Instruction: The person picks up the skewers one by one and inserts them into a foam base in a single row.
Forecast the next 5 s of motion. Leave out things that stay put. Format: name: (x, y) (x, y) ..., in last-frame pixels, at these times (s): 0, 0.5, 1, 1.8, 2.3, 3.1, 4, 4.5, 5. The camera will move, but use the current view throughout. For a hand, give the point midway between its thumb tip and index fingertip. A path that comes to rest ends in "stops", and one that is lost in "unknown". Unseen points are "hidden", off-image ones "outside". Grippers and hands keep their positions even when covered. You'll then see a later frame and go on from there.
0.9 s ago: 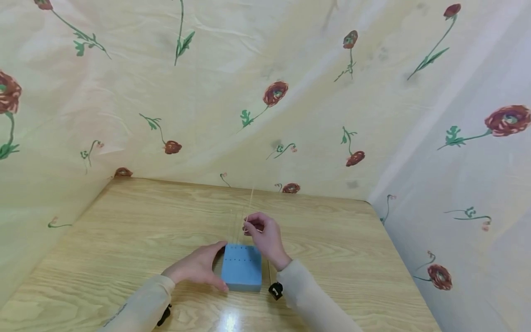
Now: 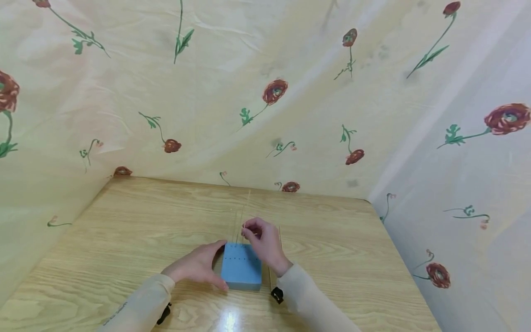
right hand: (251, 228) (251, 233) (250, 238) (250, 240) (250, 240) (249, 241) (280, 240) (289, 250) (292, 260)

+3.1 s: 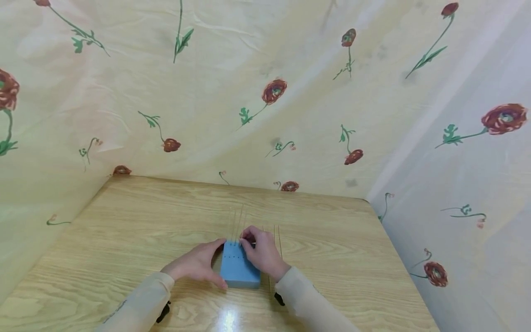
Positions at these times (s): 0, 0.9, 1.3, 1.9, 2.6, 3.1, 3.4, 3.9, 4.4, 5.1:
thin wooden skewer: (281, 255) (281, 255) (281, 255) (281, 259) (286, 258) (283, 249) (271, 228) (260, 219) (252, 215) (249, 214)
right hand: (248, 240) (279, 239) (288, 249) (291, 259) (297, 261) (290, 245) (280, 235) (268, 223) (260, 220) (257, 221)

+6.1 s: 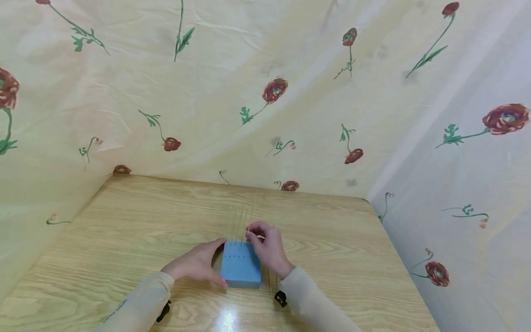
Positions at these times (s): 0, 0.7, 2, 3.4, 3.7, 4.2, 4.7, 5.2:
right hand: (255, 232) (254, 237) (254, 241) (257, 239) (271, 239) (284, 249) (284, 260) (287, 261)

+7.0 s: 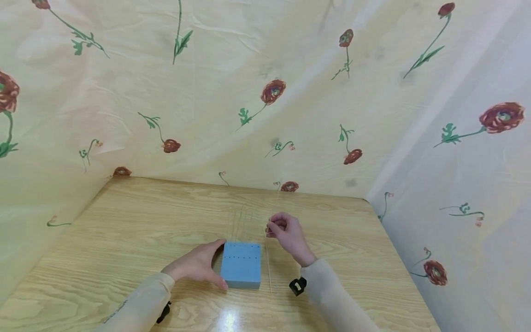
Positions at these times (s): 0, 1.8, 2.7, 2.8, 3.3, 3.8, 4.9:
thin wooden skewer: (267, 219) (256, 224) stops
right hand: (277, 223) (261, 233) (259, 239) (259, 240) (259, 242) (259, 242) (268, 239)

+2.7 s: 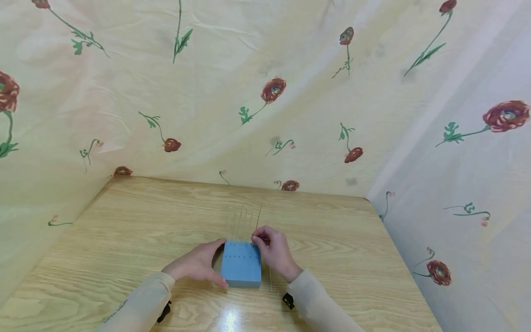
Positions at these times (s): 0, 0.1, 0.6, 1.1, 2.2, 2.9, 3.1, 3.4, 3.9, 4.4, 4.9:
right hand: (261, 238) (261, 238) (261, 240) (261, 240) (270, 238) (278, 260) (277, 261) (277, 261) (278, 263) (281, 260) (281, 259)

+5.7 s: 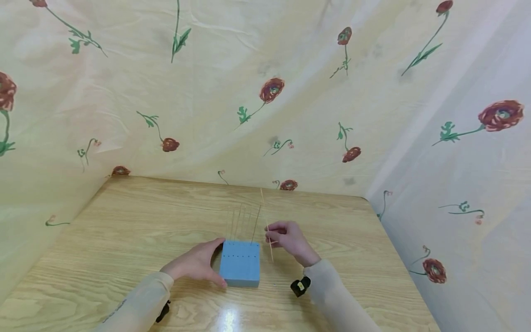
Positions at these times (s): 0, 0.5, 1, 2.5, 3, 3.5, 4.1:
right hand: (275, 231) (274, 220) (270, 226) (266, 238) stops

